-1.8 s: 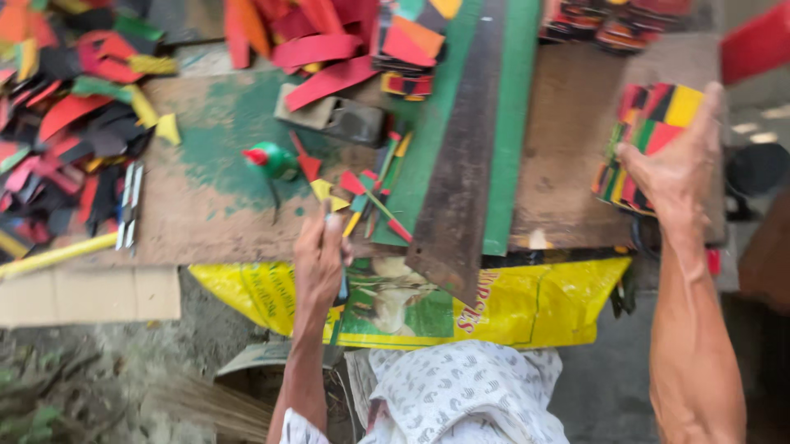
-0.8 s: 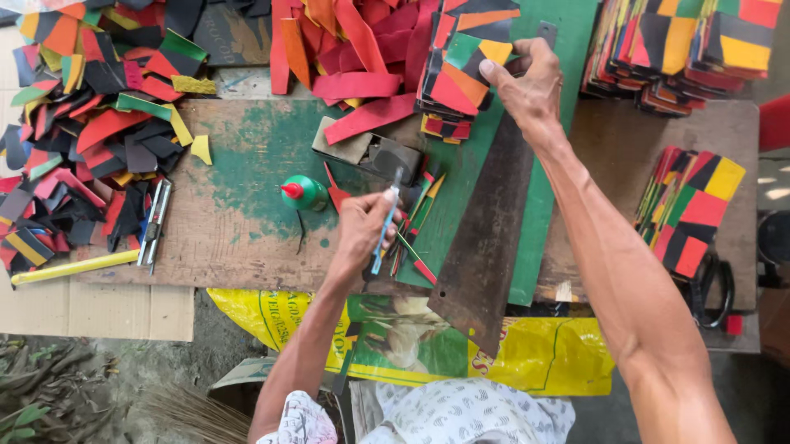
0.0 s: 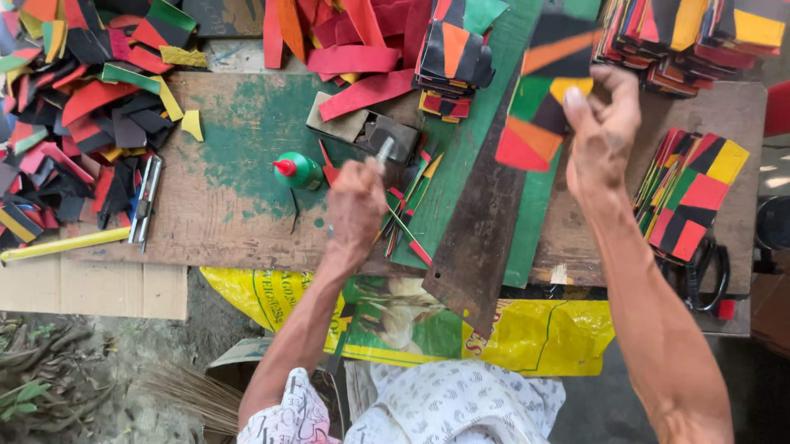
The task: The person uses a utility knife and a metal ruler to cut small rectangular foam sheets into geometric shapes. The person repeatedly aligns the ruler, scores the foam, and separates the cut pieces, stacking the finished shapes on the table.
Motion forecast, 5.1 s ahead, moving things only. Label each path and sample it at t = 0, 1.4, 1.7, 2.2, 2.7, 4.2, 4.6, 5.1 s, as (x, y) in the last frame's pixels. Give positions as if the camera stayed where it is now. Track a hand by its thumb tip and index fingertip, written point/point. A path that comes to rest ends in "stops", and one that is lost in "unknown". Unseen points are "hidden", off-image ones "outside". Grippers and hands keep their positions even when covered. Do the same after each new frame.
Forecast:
blue utility knife: (380, 160) (419, 325) (374, 301) (369, 298) (367, 293) stops
rusty saw blade used as a ruler: (489, 197) (480, 188) (441, 200) (439, 195) (429, 188) (445, 174) (439, 176) (440, 180)
patchwork foam sheet with orange stripe: (547, 92) (563, 235) (549, 232) (494, 214) (489, 208) (525, 214) (521, 217) (530, 197)
left hand: (379, 167)/(376, 171) (432, 286)/(426, 302) (381, 275)/(391, 265) (368, 265)/(380, 251) (363, 256)/(382, 241) (372, 255)/(389, 240) stops
right hand: (573, 92)/(595, 69) (586, 246)/(601, 228) (577, 239)/(583, 223) (482, 271)/(512, 219) (478, 265)/(510, 211) (541, 265)/(542, 243) (481, 271)/(510, 226) (506, 247)/(501, 237)

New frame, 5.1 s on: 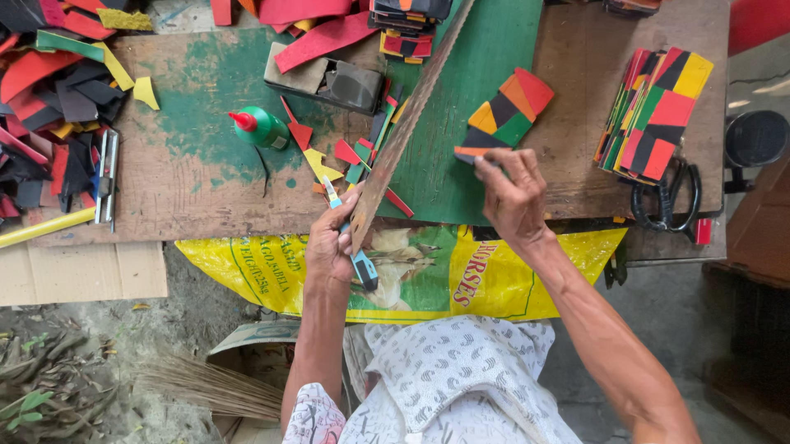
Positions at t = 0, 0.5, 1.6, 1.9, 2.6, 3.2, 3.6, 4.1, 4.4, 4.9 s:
blue utility knife: (349, 234) (348, 232) (344, 229) (347, 229) (414, 268) (415, 249) stops
rusty saw blade used as a ruler: (411, 111) (408, 111) (415, 119) (417, 118) (473, 159) (473, 152) stops
patchwork foam sheet with orange stripe: (504, 117) (467, 148) (459, 137) (460, 137) (440, 136) stops
left hand: (348, 202)/(363, 186) (346, 200)/(361, 186) (344, 195)/(357, 184) (347, 196)/(360, 185) (431, 249)/(432, 242) (432, 231)/(433, 230) stops
right hand: (483, 174)/(477, 163) (463, 211)/(477, 169) (458, 200)/(472, 148) (459, 202)/(474, 148) (463, 139)/(479, 93) (459, 130)/(473, 90) stops

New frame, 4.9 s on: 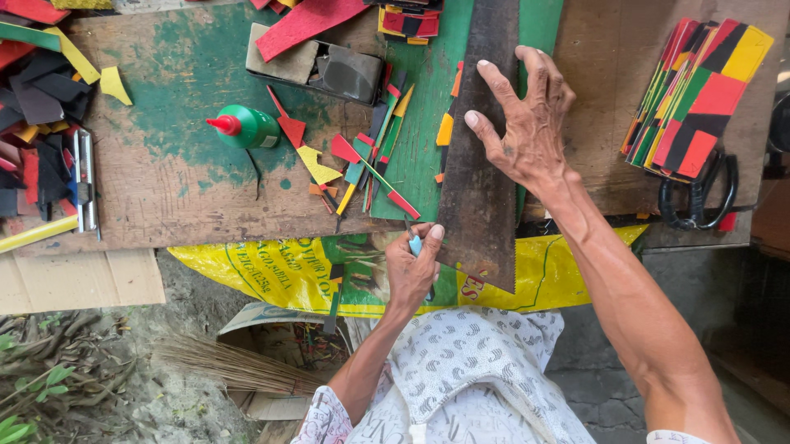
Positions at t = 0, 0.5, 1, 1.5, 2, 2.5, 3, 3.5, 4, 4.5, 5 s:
blue utility knife: (416, 248) (415, 247) (416, 244) (417, 245) (415, 245) (384, 262) (437, 130) (454, 91) (456, 88) (457, 95) (456, 96)
rusty saw blade used as a ruler: (483, 144) (482, 144) (481, 142) (481, 142) (482, 143) (486, 121) stops
left hand: (437, 230)/(441, 231) (434, 228)/(441, 233) (437, 226)/(439, 239) (436, 226)/(440, 237) (434, 227)/(438, 237) (406, 251)/(386, 211) (442, 112)/(449, 103) (461, 89)/(462, 88) (464, 85)/(465, 86) (462, 95)/(458, 101) (459, 100)/(458, 103)
right hand: (469, 118)/(483, 69) (467, 118)/(483, 69) (468, 118)/(484, 70) (467, 118)/(484, 69) (458, 169)/(481, 69) (458, 162)/(483, 71) (462, 177)/(476, 74) (464, 167)/(476, 72) stops

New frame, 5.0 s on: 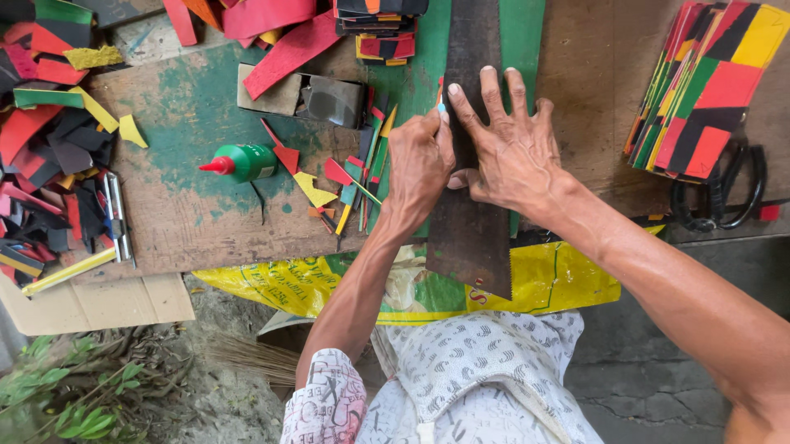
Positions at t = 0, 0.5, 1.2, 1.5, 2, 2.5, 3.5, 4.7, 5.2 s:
blue utility knife: (442, 116) (435, 178) (437, 219) (434, 229) (429, 234) (337, 170) (318, 143) (318, 126) (312, 116)
left hand: (445, 120)/(445, 122) (437, 185)/(436, 187) (440, 234)/(440, 224) (437, 237)/(437, 235) (432, 244)/(431, 236) (326, 151)/(340, 140) (318, 131)/(339, 154) (325, 138)/(327, 152) (321, 138)/(323, 136)
right hand: (460, 185)/(451, 89) (455, 189)/(454, 88) (452, 191)/(460, 83) (451, 191)/(459, 82) (447, 188)/(454, 77) stops

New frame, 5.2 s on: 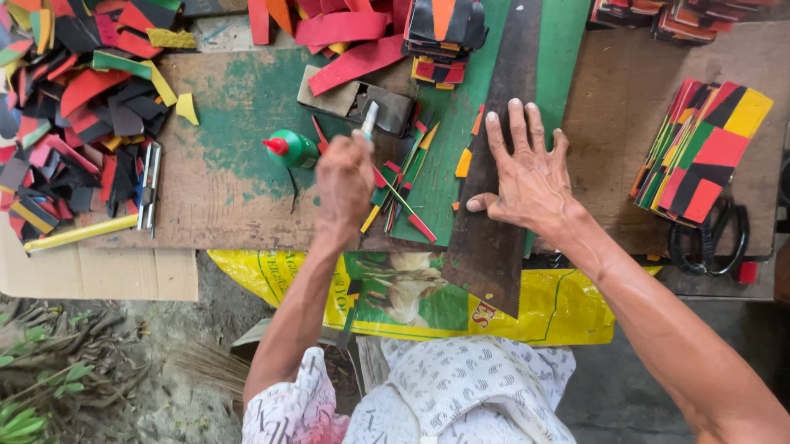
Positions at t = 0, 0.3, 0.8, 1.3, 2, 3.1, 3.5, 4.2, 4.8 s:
blue utility knife: (367, 130) (385, 150) (369, 166) (362, 139) (394, 272) (474, 136) (476, 142) (466, 181) (465, 199)
left hand: (370, 149)/(370, 148) (380, 154)/(381, 144) (366, 146)/(378, 170) (365, 132)/(359, 135) (390, 270)/(387, 261) (476, 137)/(473, 133) (478, 145)/(474, 151) (467, 189)/(464, 196) (466, 207)/(465, 207)

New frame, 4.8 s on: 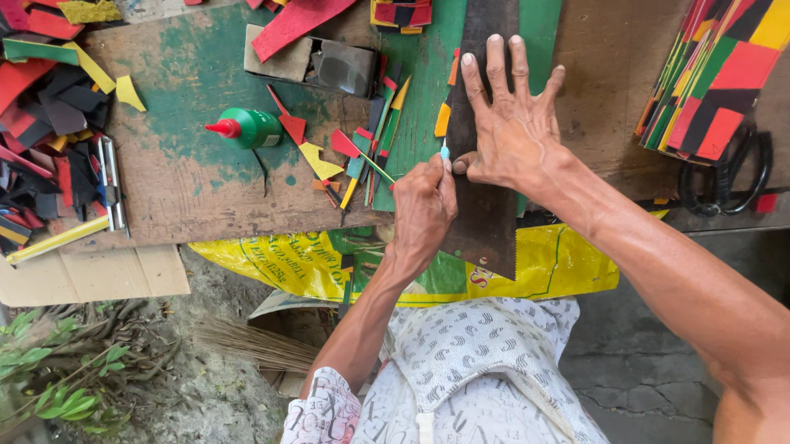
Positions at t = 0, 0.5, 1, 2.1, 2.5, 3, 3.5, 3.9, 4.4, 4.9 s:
blue utility knife: (444, 155) (439, 198) (435, 212) (445, 80) (443, 83) (444, 105) (436, 162) (443, 158) (439, 193) (432, 208)
left hand: (446, 165)/(446, 165) (440, 211)/(440, 205) (436, 228)/(435, 217) (446, 84)/(447, 74) (446, 89)/(444, 95) (446, 114)/(443, 119) (438, 177)/(438, 176) (445, 175)/(445, 172) (440, 217)/(438, 198) (431, 222)/(430, 206)

